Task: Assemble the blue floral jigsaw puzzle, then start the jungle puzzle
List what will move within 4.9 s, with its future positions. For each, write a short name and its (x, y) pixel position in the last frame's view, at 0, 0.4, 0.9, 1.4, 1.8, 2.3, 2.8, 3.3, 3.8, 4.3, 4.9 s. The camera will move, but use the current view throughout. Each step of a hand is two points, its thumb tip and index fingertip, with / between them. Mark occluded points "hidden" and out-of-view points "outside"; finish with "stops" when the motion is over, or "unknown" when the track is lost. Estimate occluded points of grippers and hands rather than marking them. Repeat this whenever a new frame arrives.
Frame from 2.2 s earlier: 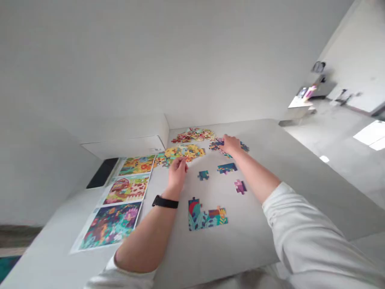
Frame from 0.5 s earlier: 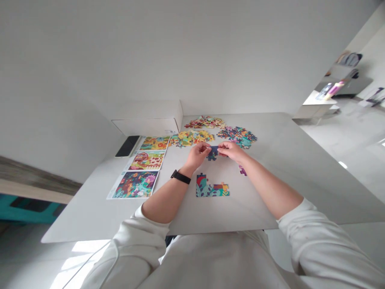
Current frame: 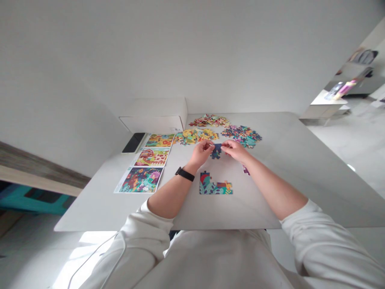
navy corner puzzle piece: (218, 149) (211, 142) (203, 154) stops
left hand: (216, 146)/(213, 146) (210, 139)/(205, 141) (202, 152)/(199, 152) (200, 161)/(201, 153) (203, 158)/(204, 153) (203, 153)/(201, 149) (198, 145)/(193, 151) (199, 147)/(195, 152) (199, 147)/(196, 152) (198, 144)/(196, 152) (195, 143)/(196, 144)
right hand: (220, 148)/(221, 148) (222, 144)/(225, 148) (221, 154)/(219, 151) (219, 158)/(216, 154) (220, 158)/(218, 153) (225, 153)/(221, 149) (231, 157)/(228, 152) (234, 156)/(231, 151) (247, 172)/(243, 167) (247, 161)/(245, 158) (248, 133)/(247, 132)

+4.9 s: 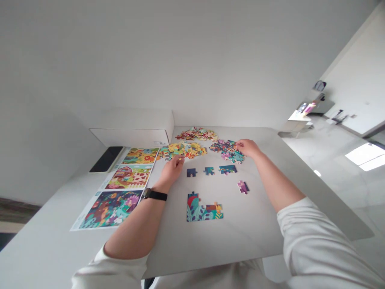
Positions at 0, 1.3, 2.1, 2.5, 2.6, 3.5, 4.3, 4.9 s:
pink flower puzzle piece: hidden (219, 163) (220, 175) (243, 172) (242, 174) (240, 179) (237, 177) (237, 177)
left hand: (183, 160)/(184, 159) (203, 163)/(201, 160) (212, 173)/(210, 171) (224, 193)/(227, 188) (229, 200)/(234, 194) (244, 213)/(246, 199) (241, 208)/(244, 196) (242, 209)/(245, 197)
right hand: (236, 147)/(235, 147) (217, 167)/(220, 164) (220, 170)/(222, 168) (242, 172)/(246, 168) (241, 173)/(244, 169) (240, 177)/(239, 174) (237, 174)/(235, 171) (235, 175)/(232, 172)

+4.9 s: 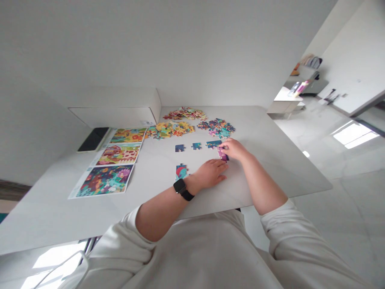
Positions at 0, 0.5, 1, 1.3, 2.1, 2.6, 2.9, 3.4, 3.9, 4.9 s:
navy puzzle piece with orange flower: hidden hidden hidden hidden hidden hidden hidden (216, 120) (195, 139) (184, 152)
left hand: (225, 177)/(228, 167) (225, 177)/(228, 167) (225, 179)/(229, 169) (224, 167)/(228, 165) (185, 115)/(186, 118) (178, 117)/(178, 121) (178, 118)/(178, 122) (175, 114)/(176, 118) (178, 128)/(178, 131) (184, 151)/(180, 156)
right hand: (221, 150)/(218, 148) (221, 150)/(218, 148) (222, 153)/(221, 150) (222, 152)/(220, 151) (216, 116)/(214, 115) (215, 118)/(214, 117) (212, 125)/(211, 122) (212, 122)/(212, 121) (194, 134)/(200, 134) (186, 151)/(189, 151)

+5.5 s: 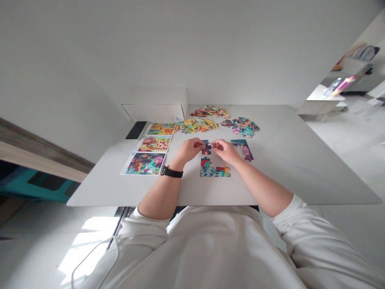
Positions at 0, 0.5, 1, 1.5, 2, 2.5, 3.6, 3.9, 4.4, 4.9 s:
left hand: (204, 147)/(203, 148) (204, 149)/(202, 148) (203, 150)/(202, 145) (203, 152)/(204, 147) (204, 152)/(206, 147) (202, 152)/(201, 139) (202, 151)/(205, 143) (202, 150)/(204, 144) (200, 139)/(204, 137) (203, 137)/(204, 137)
right hand: (212, 149)/(211, 146) (209, 157)/(207, 151) (207, 152)/(205, 150) (207, 152)/(204, 150) (208, 153)/(204, 151) (213, 151)/(210, 147) (209, 156)/(206, 152) (210, 153)/(205, 148) (253, 120)/(249, 118) (252, 124)/(251, 122)

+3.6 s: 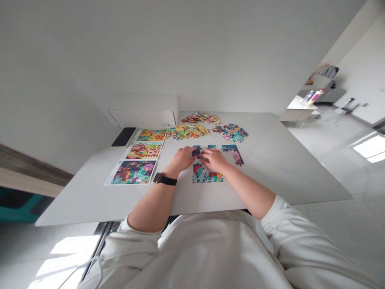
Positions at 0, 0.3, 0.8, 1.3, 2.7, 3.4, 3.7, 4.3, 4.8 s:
purple and green puzzle piece: hidden hidden hidden hidden hidden (234, 124) (242, 125) (242, 156) (242, 159)
left hand: (194, 157)/(197, 149) (194, 157)/(196, 150) (192, 145)/(196, 143) (196, 144)/(196, 144) (190, 145)/(190, 144) (191, 143)/(191, 143) (197, 145)/(197, 144) (231, 161)/(233, 152) (235, 164)/(237, 157)
right hand: (202, 162)/(198, 158) (202, 159)/(198, 154) (242, 126)/(238, 124) (242, 130)/(240, 129) (238, 134)/(236, 127) (233, 127)/(231, 125) (237, 128)/(238, 127) (244, 153)/(245, 149) (242, 158)/(242, 153)

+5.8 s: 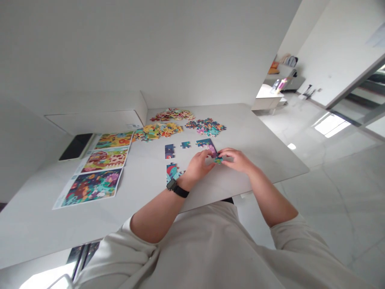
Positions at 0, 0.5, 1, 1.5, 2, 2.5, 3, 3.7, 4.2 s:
left hand: (213, 164)/(213, 156) (212, 166)/(216, 163) (213, 167)/(219, 162) (212, 167)/(217, 162) (211, 167)/(215, 161) (193, 141)/(194, 150) (162, 133)/(163, 133) (166, 143)/(168, 145) (166, 144)/(168, 146)
right hand: (222, 162)/(217, 159) (221, 163)/(218, 162) (222, 163)/(218, 163) (222, 163)/(217, 162) (220, 163)/(215, 161) (223, 155)/(222, 159) (217, 146)/(212, 146) (206, 124)/(206, 122) (210, 123)/(210, 122)

